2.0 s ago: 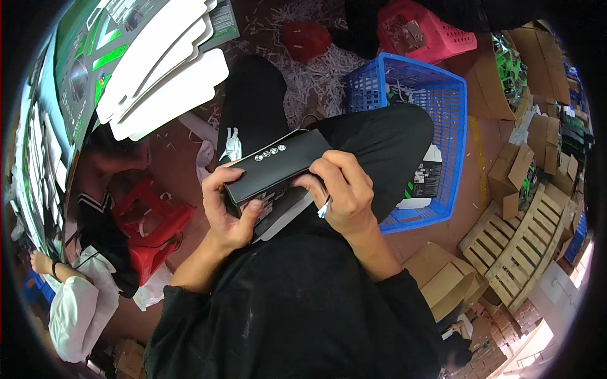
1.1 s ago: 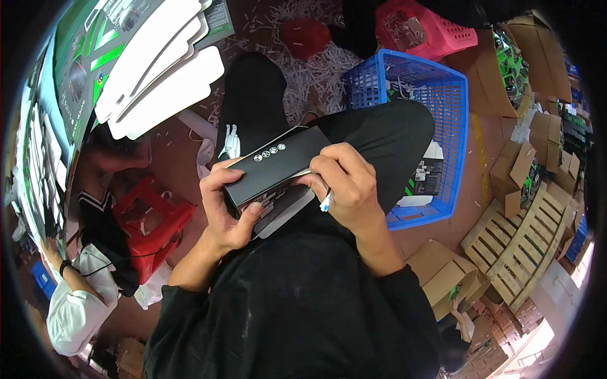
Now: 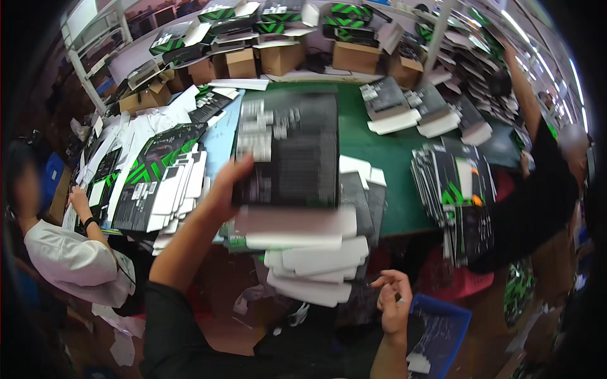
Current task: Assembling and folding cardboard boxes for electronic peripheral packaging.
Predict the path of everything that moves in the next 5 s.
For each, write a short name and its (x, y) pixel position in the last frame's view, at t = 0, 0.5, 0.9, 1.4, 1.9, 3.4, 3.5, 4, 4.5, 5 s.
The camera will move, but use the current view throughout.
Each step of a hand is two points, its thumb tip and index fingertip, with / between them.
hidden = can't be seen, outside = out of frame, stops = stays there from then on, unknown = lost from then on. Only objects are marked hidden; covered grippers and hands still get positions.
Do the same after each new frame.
black and green mouse box: (287, 156) (237, 7) (177, 16) hidden hidden hidden hidden hidden hidden hidden
black and green mouse box: (297, 211) (297, 211) (297, 211) (305, 207) (305, 215) (346, 375) (345, 374) (327, 295) (354, 348) (355, 353)
left hand: (249, 157)/(266, 157) (221, 7)/(223, 14) (166, 15)/(172, 29) (215, 44)/(214, 38) (267, 206)/(257, 164) (347, 365)/(363, 355) (347, 363)/(362, 352) (354, 315)/(350, 321) (370, 350)/(359, 352) (372, 353)/(362, 357)
right hand: (386, 286)/(385, 272) (359, 232)/(360, 232) (359, 250)/(362, 248) (352, 248)/(356, 245) (358, 237)/(361, 228) outside/(379, 377) outside (435, 360)/(437, 361) (432, 333)/(439, 340) (403, 355)/(417, 362)

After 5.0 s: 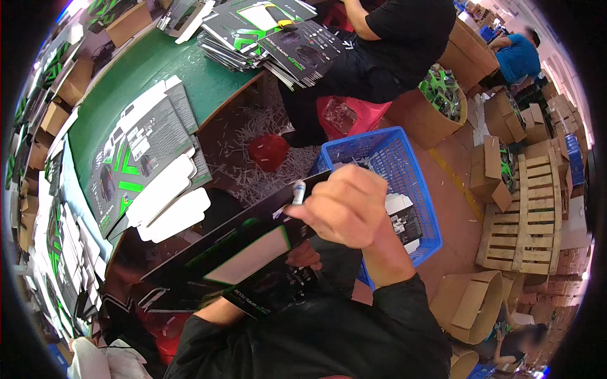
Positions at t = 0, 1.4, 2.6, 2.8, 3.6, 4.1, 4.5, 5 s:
black and green mouse box: (245, 248) (225, 242) (208, 263) (171, 221) (281, 260) (280, 224) (285, 225) (278, 254)
left hand: (298, 231)/(294, 242) (281, 251)/(280, 262) (215, 223)/(214, 234) (242, 235)/(236, 243) (267, 214)/(258, 214) (294, 253)/(256, 207) (278, 246)/(242, 201) (242, 268)/(235, 225)
right hand: (289, 210)/(308, 206) (317, 184)/(333, 183) (300, 184)/(316, 145) (267, 203)/(269, 200) (294, 239)/(308, 216) (277, 243)/(296, 211) (314, 252)/(314, 237) (299, 242)/(294, 210)

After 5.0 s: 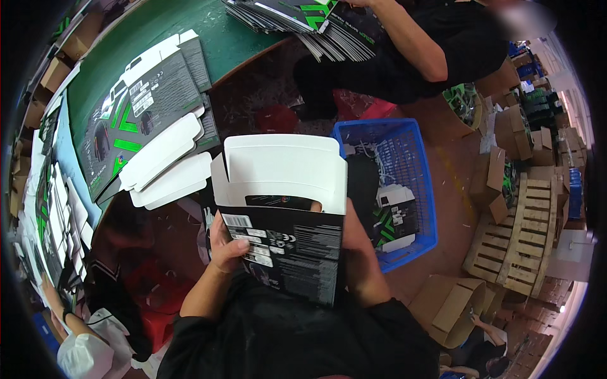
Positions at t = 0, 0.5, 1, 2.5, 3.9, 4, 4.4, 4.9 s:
black and green mouse box: (285, 232) (271, 231) (273, 229) (279, 238) (279, 238) (275, 240) (170, 140) (135, 16)
small yellow cutter: hidden hidden hidden (318, 211) (317, 216) (320, 217) (340, 209) hidden
left hand: (246, 244)/(242, 195) (232, 247)/(243, 211) (245, 248)/(235, 203) (238, 240)/(250, 228) (253, 239)/(245, 229) (260, 250)/(234, 224) (128, 147)/(98, 132) (128, 186)/(114, 167)
right hand: (309, 222)/(307, 187) (318, 239)/(306, 204) (315, 215)/(330, 182) (298, 214)/(291, 207) (289, 221)/(293, 215) (294, 217)/(296, 213) (348, 186)/(338, 187) (265, 219)/(271, 212)

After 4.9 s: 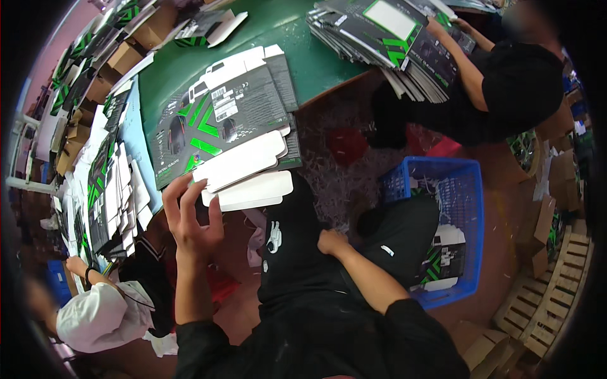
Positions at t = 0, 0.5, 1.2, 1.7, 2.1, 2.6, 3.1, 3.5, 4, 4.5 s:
black and green mouse box: (216, 118) (230, 116) (219, 131) (273, 142) (302, 230) (316, 233) (327, 229) (393, 172) (317, 186) (312, 209)
small yellow cutter: hidden hidden hidden hidden hidden hidden hidden hidden (455, 140) (442, 151)
left hand: (203, 190)/(193, 171) (202, 104)/(192, 80) (205, 121)/(187, 89) (248, 144)/(247, 45) (316, 222)/(329, 151) (331, 224)/(344, 152) (345, 221)/(361, 152) (347, 136)/(340, 96) (313, 126)/(347, 130) (298, 134)/(334, 136)
right hand: (320, 240)/(327, 234) (285, 248)/(289, 240) (319, 211)/(322, 196) (426, 220)/(411, 190) (375, 211)/(361, 203) (358, 209)/(364, 207) (371, 209)/(384, 202) (477, 217)/(497, 220) (433, 116)/(446, 116) (383, 150)/(407, 145)

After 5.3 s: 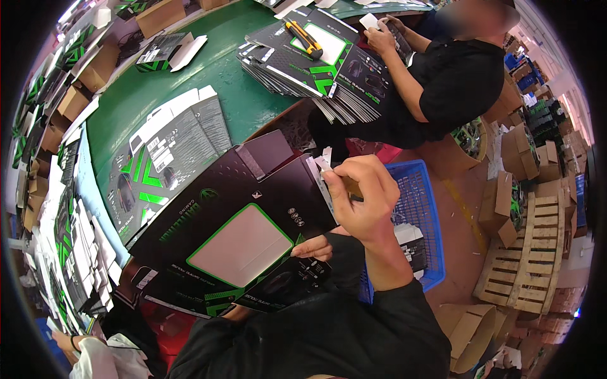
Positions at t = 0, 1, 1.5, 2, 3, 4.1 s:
black and green mouse box: (237, 237) (172, 264) (327, 244) (358, 219) (271, 263) (254, 274)
small yellow cutter: (353, 192) hidden hidden hidden (320, 231) (290, 253)
left hand: (222, 191)/(263, 185) (208, 191)/(235, 179) (313, 177)/(299, 165) (349, 267)/(332, 214) (259, 283)/(228, 244) (242, 293)/(235, 285)
right hand: (325, 174)/(340, 172) (314, 218)/(316, 185) (348, 218)/(363, 196) (338, 231)/(363, 231) (301, 250)/(307, 197) (279, 276)/(276, 252)

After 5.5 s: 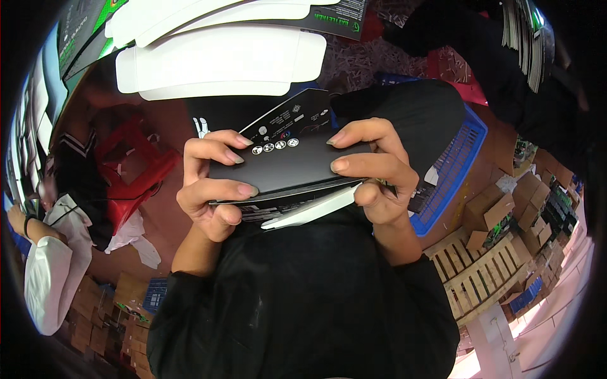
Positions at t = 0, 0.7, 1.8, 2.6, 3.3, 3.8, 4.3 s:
black and green mouse box: (289, 171) (286, 167) (288, 173) (312, 178) hidden hidden hidden
small yellow cutter: hidden (385, 171) hidden (420, 167) (398, 147) hidden hidden
left hand: (236, 231)/(250, 191) (275, 227)/(266, 200) (271, 212)/(229, 190) (280, 226)/(214, 169) unknown
right hand: (360, 208)/(337, 165) (352, 168)/(340, 148) (320, 187)/(331, 161) (429, 164)/(416, 155) (432, 134)/(393, 134) (298, 209)/(272, 190) (427, 185)/(435, 174)

